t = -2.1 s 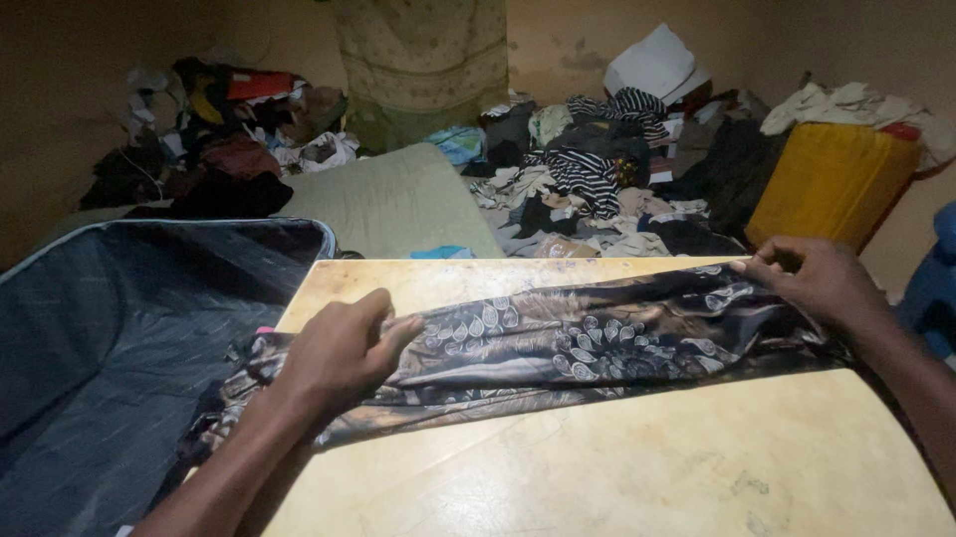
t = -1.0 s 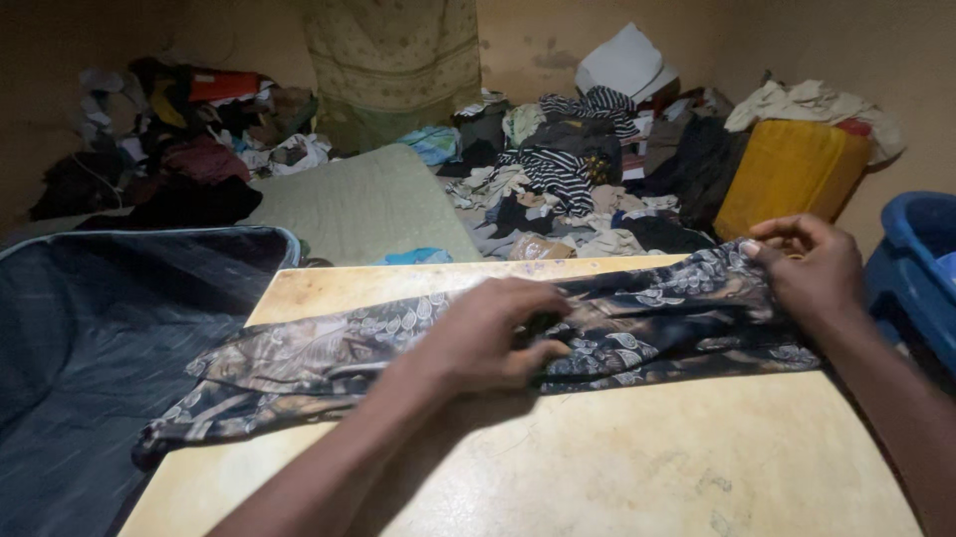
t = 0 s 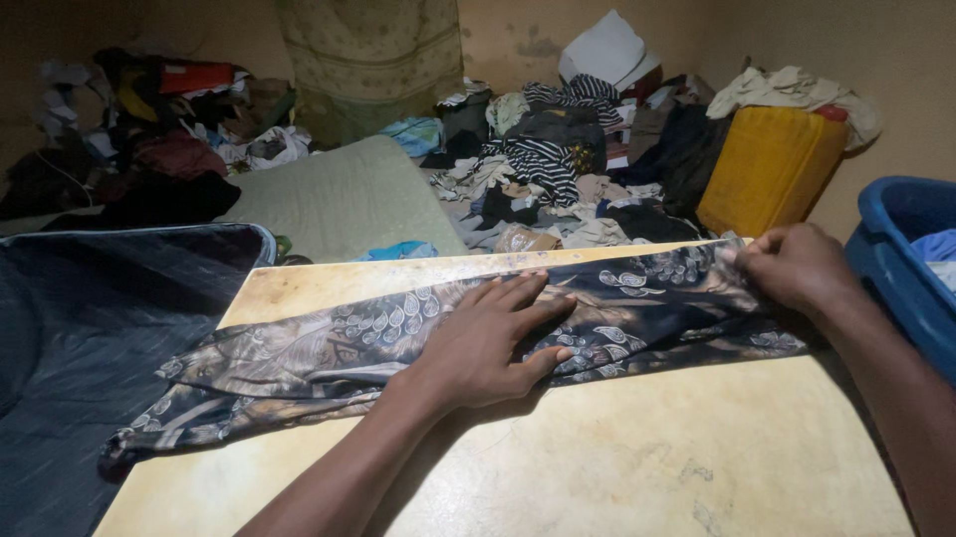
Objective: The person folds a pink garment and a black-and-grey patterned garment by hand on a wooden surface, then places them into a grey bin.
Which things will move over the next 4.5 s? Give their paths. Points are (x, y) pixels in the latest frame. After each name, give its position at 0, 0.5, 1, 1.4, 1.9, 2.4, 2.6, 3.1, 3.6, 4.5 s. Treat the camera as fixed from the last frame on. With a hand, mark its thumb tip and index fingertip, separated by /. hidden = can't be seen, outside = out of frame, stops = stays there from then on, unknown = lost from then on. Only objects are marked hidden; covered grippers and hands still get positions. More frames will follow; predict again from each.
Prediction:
black-and-grey patterned garment: (463, 339) (464, 338) (461, 338) (468, 337) (485, 333) (462, 338) (454, 340) (444, 338) (477, 337) (508, 330)
left hand: (562, 354)/(567, 298) (560, 365)/(565, 304) (560, 364)/(564, 305) (561, 364)/(564, 302) (308, 356)/(296, 311) (260, 361)/(244, 319) (242, 355)/(231, 322) (178, 373)/(161, 387) (249, 228)/(281, 252) (256, 416)/(256, 391)
right hand: (732, 255)/(748, 271) (741, 227)/(743, 223) (750, 243)/(751, 222) (653, 263)/(673, 246) (666, 264)/(674, 247) (447, 305)/(430, 298) (260, 350)/(268, 325) (226, 366)/(232, 322) (303, 260)/(288, 237) (384, 282)/(378, 278)

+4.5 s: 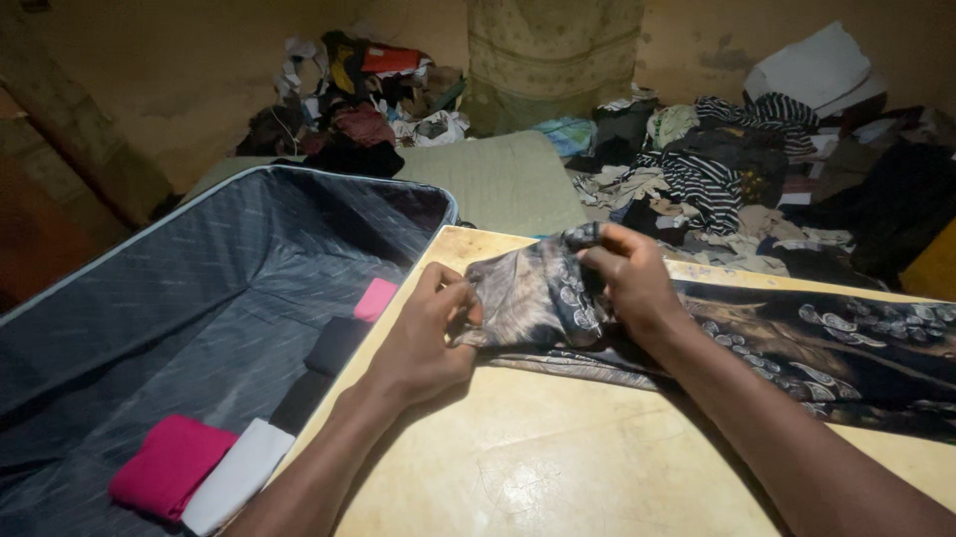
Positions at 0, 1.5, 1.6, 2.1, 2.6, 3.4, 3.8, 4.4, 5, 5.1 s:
black-and-grey patterned garment: (710, 331) (703, 334) (700, 335) (702, 331) (741, 337) (754, 338) stops
left hand: (464, 344)/(468, 323) (422, 319)/(426, 273) (414, 318)/(416, 276) (445, 286)/(478, 287) (516, 325)/(508, 278) (510, 330)/(499, 321) (550, 326)/(528, 298) (525, 331)/(530, 339) (519, 334)/(512, 324) (520, 331)/(514, 338)
right hand: (581, 260)/(573, 255) (531, 292)/(541, 260) (518, 319)/(526, 284) (505, 335)/(508, 287) (565, 287)/(547, 287) (598, 251)/(590, 256) (614, 246)/(602, 240) (626, 249)/(616, 231) (617, 248)/(609, 241) (617, 249)/(609, 242)

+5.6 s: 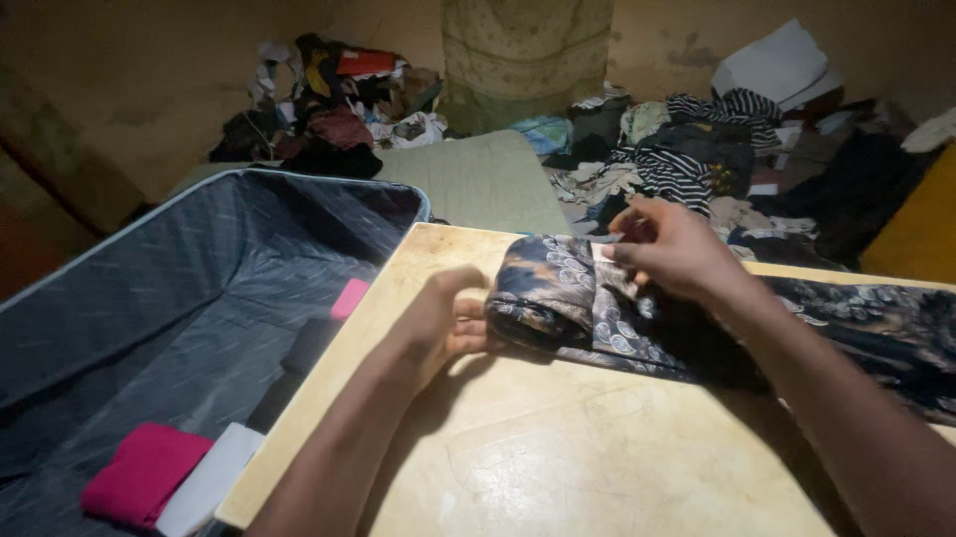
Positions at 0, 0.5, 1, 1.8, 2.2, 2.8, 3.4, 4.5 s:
black-and-grey patterned garment: (702, 328) (740, 322) (794, 324) (793, 332) (803, 332) (800, 335) (803, 339) (784, 340)
left hand: (488, 281)/(498, 297) (538, 278)/(532, 285) (623, 318)/(599, 222) (594, 340)/(590, 328) (599, 355)/(595, 356) (716, 364)/(709, 334) (687, 375)/(682, 359) (659, 298)/(652, 299)
right hand: (602, 251)/(607, 235) (575, 291)/(569, 270) (658, 249)/(638, 263) (661, 251)/(666, 264) (673, 253)/(681, 263) (680, 251)/(681, 259) (687, 253)/(685, 260) (693, 262)/(691, 250)

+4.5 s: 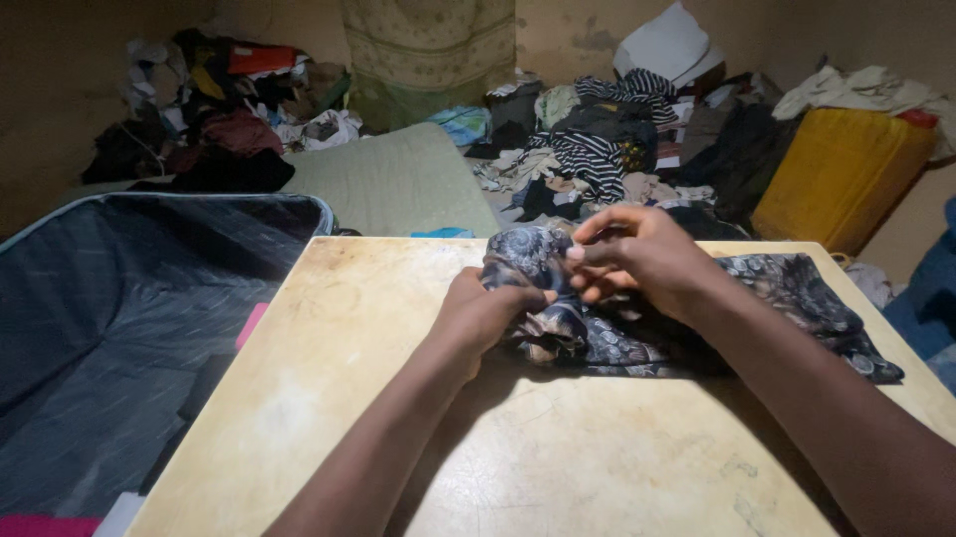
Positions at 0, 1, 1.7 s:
black-and-grey patterned garment: (665, 321) (695, 325) (695, 311)
left hand: (546, 294)/(543, 295) (654, 359)/(665, 347) (658, 400)/(681, 392)
right hand: (578, 253)/(579, 239) (643, 235)/(631, 244) (638, 233)/(644, 228)

